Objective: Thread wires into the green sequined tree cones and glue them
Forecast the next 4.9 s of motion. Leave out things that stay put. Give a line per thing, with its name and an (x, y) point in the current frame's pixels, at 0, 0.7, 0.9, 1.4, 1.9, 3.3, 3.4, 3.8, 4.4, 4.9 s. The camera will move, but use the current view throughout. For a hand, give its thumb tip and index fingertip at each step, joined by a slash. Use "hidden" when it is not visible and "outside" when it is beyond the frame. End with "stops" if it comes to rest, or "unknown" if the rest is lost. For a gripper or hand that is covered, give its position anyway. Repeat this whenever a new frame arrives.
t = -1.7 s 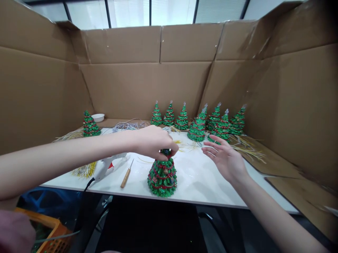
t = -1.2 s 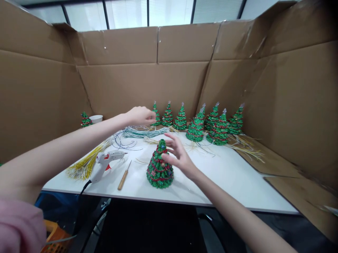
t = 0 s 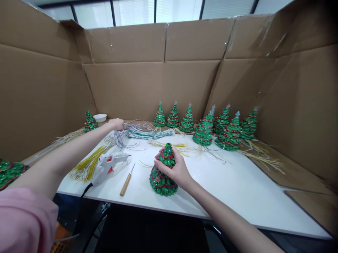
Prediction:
white and blue wires with clear star: hidden (115, 107) (115, 114) hidden hidden hidden hidden (121, 107) (105, 88) (151, 116)
left hand: (125, 130)/(123, 127) (107, 93)/(111, 97) (111, 109)/(110, 113) (126, 120)/(126, 116) (131, 119)/(130, 116) unknown
right hand: (155, 161)/(161, 154) (155, 161)/(161, 155) (155, 161)/(161, 155) (155, 161)/(162, 156) (156, 161)/(161, 156) (156, 162)/(162, 157) (156, 162)/(161, 156) (156, 161)/(162, 156) (155, 161)/(161, 156) (179, 132)/(180, 122)

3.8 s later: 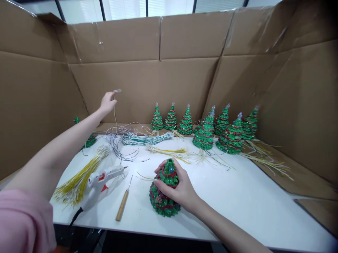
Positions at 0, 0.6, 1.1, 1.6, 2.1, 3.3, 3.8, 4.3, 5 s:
white and blue wires with clear star: (115, 112) (94, 92) (147, 128) (160, 187) (150, 175) (167, 134) (189, 136) (198, 116) (189, 109)
left hand: (118, 99)/(116, 93) (97, 68)/(94, 57) (162, 102)/(163, 99) (207, 138)/(211, 138) (176, 127)/(183, 131) (119, 139)/(120, 143) (137, 148)/(138, 151) (174, 149)/(173, 149) (169, 143)/(166, 142)
right hand: (155, 181)/(163, 174) (155, 181)/(162, 174) (182, 147)/(181, 132) (206, 143)/(200, 141) (196, 138)/(193, 142) (224, 132)/(218, 131) (258, 128)/(248, 124) unknown

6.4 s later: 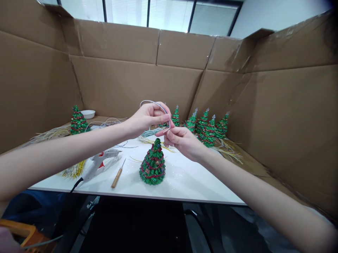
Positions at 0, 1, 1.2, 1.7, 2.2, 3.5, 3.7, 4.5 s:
white and blue wires with clear star: (153, 102) (151, 104) (151, 102) (148, 110) (150, 113) (152, 110) (152, 106) (148, 122)
left hand: (177, 117)/(169, 117) (177, 120)/(168, 119) (179, 119)/(169, 118) (175, 132)/(171, 132) (172, 128)/(167, 129) (165, 128)/(162, 129) (164, 124)/(161, 126) (161, 133)/(159, 135)
right hand: (167, 132)/(166, 143) (164, 134)/(158, 141) (167, 134)/(163, 141) (169, 137)/(167, 145) (162, 135)/(162, 141) (160, 136)/(161, 140) (159, 133)/(160, 136) (156, 156)/(155, 148)

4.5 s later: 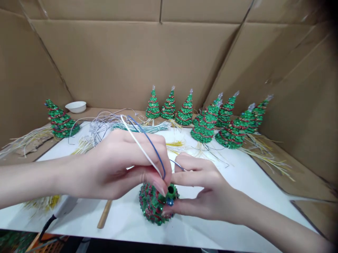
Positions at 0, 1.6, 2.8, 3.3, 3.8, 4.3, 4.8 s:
white and blue wires with clear star: (143, 139) (154, 199) (140, 224) (134, 219) (115, 233) (117, 222) (113, 232)
right hand: (161, 214)/(158, 188) outside/(161, 239) outside/(160, 232) outside/(161, 235) outside/(175, 241) outside/(162, 231) outside/(162, 230)

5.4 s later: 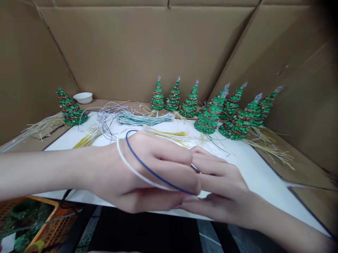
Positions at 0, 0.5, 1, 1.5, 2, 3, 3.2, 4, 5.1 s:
white and blue wires with clear star: (143, 167) (148, 142) (158, 123) (171, 106) (208, 87) (217, 121) (208, 134) (180, 144) (176, 146)
left hand: (191, 197)/(198, 224) (183, 169)/(191, 148) (187, 163)/(185, 153) (174, 127)/(172, 129) (188, 156)/(180, 145) (191, 157)/(184, 145) (192, 153)/(179, 144) (176, 156)/(175, 143) (44, 194)/(62, 175)
right hand: (175, 199)/(172, 189) (168, 180)/(168, 165) (166, 172)/(169, 159) (196, 154)/(192, 145) unknown

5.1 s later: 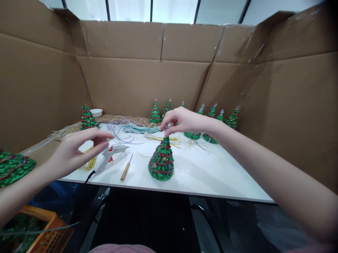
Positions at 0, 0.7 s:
left hand: (106, 146)/(112, 140) (111, 160)/(104, 163)
right hand: (163, 136)/(162, 134) (164, 129)/(163, 129)

